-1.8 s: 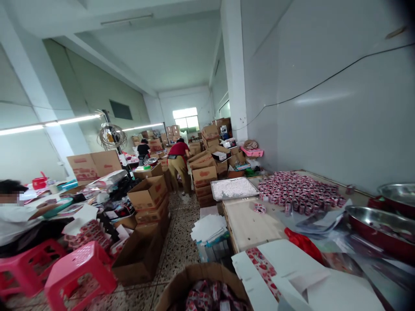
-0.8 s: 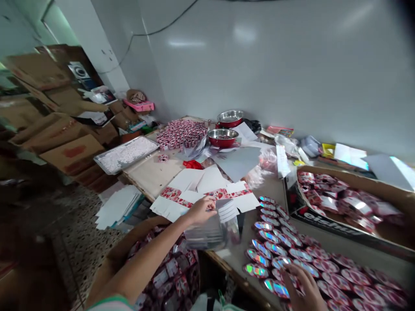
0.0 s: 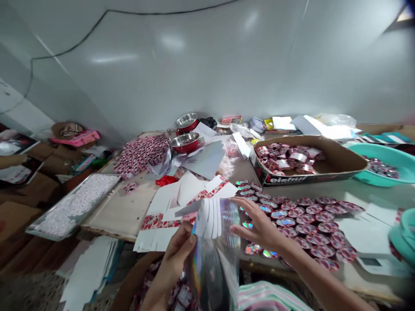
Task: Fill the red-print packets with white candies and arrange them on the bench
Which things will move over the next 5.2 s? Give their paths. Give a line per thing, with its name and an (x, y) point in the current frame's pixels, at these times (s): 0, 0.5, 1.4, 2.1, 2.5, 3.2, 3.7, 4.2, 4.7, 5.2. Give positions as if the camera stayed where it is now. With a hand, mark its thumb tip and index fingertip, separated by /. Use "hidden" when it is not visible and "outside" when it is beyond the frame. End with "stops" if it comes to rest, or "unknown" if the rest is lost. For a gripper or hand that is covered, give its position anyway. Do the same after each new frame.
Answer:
holographic sticker sheet: (216, 251) (218, 251) (218, 263) (214, 267) (209, 268) (212, 262) (204, 261) (210, 272) stops
holographic sticker strip: hidden hidden hidden hidden hidden (245, 228) (291, 196) (264, 191) (268, 215) (257, 198)
left hand: (194, 236)/(192, 239) (191, 229)/(187, 230) (227, 223)/(220, 227) (223, 226)/(216, 228) (225, 228)/(219, 230) (217, 223)/(210, 221) (207, 225)/(201, 223) (229, 231)/(222, 231) (230, 230)/(222, 232) (225, 228)/(219, 230)
right hand: (232, 226)/(229, 201) (232, 219)/(232, 211) (244, 228)/(238, 214) (241, 232)/(241, 220) (246, 235)/(243, 221) (254, 251)/(246, 247) (302, 200)/(295, 200) (251, 240)/(257, 213) (250, 245)/(255, 224) (249, 234)/(253, 217)

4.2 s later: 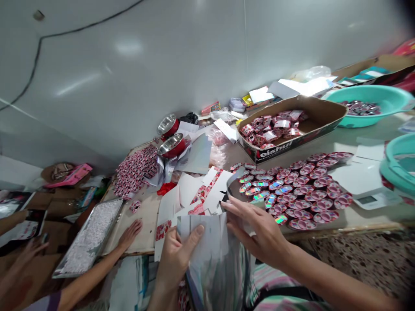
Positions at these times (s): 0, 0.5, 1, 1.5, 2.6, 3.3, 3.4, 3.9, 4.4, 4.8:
holographic sticker sheet: (214, 263) (215, 265) (214, 264) (214, 264) (208, 209) (211, 204) stops
holographic sticker strip: hidden hidden (223, 218) (218, 192) (315, 206) (302, 202) (305, 202) (321, 209) (316, 218) (310, 220)
holographic sticker strip: (235, 177) (244, 198) (231, 185) (240, 199) hidden hidden hidden (343, 233) (341, 241) (332, 238)
left hand: (207, 226)/(207, 227) (209, 225)/(207, 227) (205, 224)/(206, 226) (207, 225)/(206, 221) (205, 177)/(199, 175) (285, 190)/(288, 193) (285, 189)/(288, 192) (314, 205)/(296, 185) (310, 215)/(307, 216) (303, 219)/(301, 219)
right hand: (233, 227)/(228, 201) (236, 230)/(229, 212) (232, 220)/(229, 205) (235, 217)/(224, 207) (323, 208)/(336, 189) (321, 205)/(332, 189) (323, 204)/(330, 190) (328, 209)/(324, 211) (325, 217)/(324, 223) (319, 217)/(319, 223)

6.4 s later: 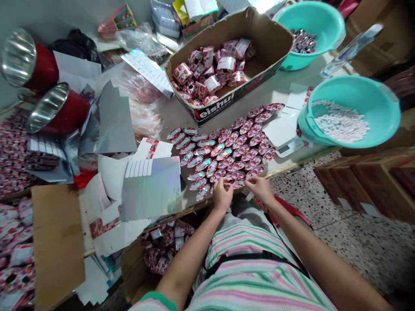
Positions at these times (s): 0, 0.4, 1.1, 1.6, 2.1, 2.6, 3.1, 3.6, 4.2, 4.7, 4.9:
holographic sticker strip: (250, 197) (251, 197) (252, 197) hidden hidden hidden hidden (254, 180) (244, 197) (233, 184) (227, 178)
left hand: (232, 185)/(230, 182) (240, 189)/(238, 186) (237, 187)/(233, 184) (232, 185)/(231, 183) (232, 184)/(231, 181) (232, 184)/(230, 179) (229, 186)/(225, 181) (227, 189)/(225, 189) (241, 204)/(240, 199) (231, 189)/(227, 188) (224, 181)/(223, 181)
right hand: (245, 182)/(245, 184) (248, 180)/(244, 184) (246, 183)/(246, 186) (244, 182)/(243, 184) (244, 181)/(243, 183) (244, 181)/(244, 184) (243, 181)/(248, 180) (247, 181)/(255, 187) (244, 190)/(250, 189) (235, 185)/(237, 177) (230, 177)/(231, 169)

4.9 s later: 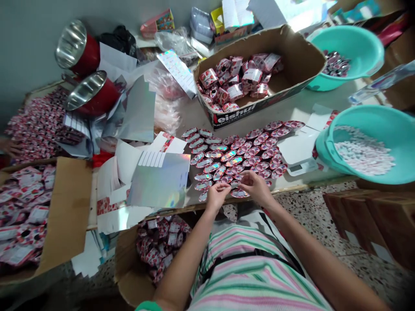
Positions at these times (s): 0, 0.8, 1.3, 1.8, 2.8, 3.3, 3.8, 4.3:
holographic sticker sheet: (159, 180) (159, 180) (159, 180) (159, 180) (159, 180) (159, 180) (163, 183) (163, 197)
holographic sticker strip: (234, 184) (227, 180) (227, 179) (226, 180) (224, 180) stops
left hand: (231, 187)/(230, 187) (222, 182)/(222, 183) (221, 182)/(219, 182) (220, 182)/(216, 179) (217, 183)/(212, 181) (160, 194)/(161, 193) (137, 180)/(131, 177) (137, 186)/(139, 180)
right hand: (238, 184)/(240, 176) (232, 175)/(233, 171) (233, 176)/(235, 172) (233, 177)/(233, 173) (234, 176)/(234, 170) (252, 175)/(251, 175) (268, 201)/(268, 199) (263, 206)/(265, 197)

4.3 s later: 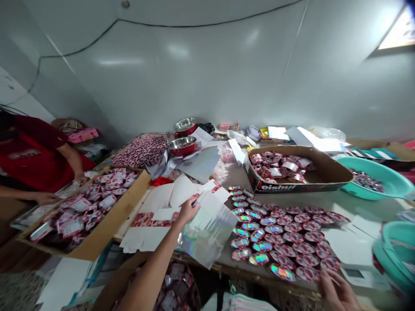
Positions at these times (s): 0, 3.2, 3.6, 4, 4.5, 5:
holographic sticker sheet: (206, 229) hidden (200, 299) (212, 296) (207, 302) (209, 298)
holographic sticker strip: hidden hidden (194, 259) (196, 250) (220, 240) (226, 237)

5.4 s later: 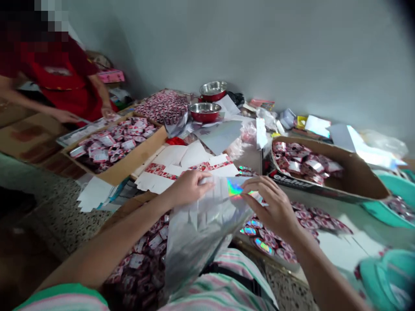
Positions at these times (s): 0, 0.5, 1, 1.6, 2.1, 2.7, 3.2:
holographic sticker sheet: (204, 225) (202, 180) stops
holographic sticker strip: (236, 187) (295, 219) (295, 223) (282, 219) (276, 216) stops
left hand: (216, 184)/(214, 184) (215, 160)/(216, 156) (278, 210)/(279, 214) (275, 216)/(272, 214) (268, 213)/(268, 211) stops
right hand: (247, 196)/(243, 196) (310, 223)/(309, 223) (307, 227)/(305, 230) (293, 219)/(294, 223) (284, 219)/(284, 219) stops

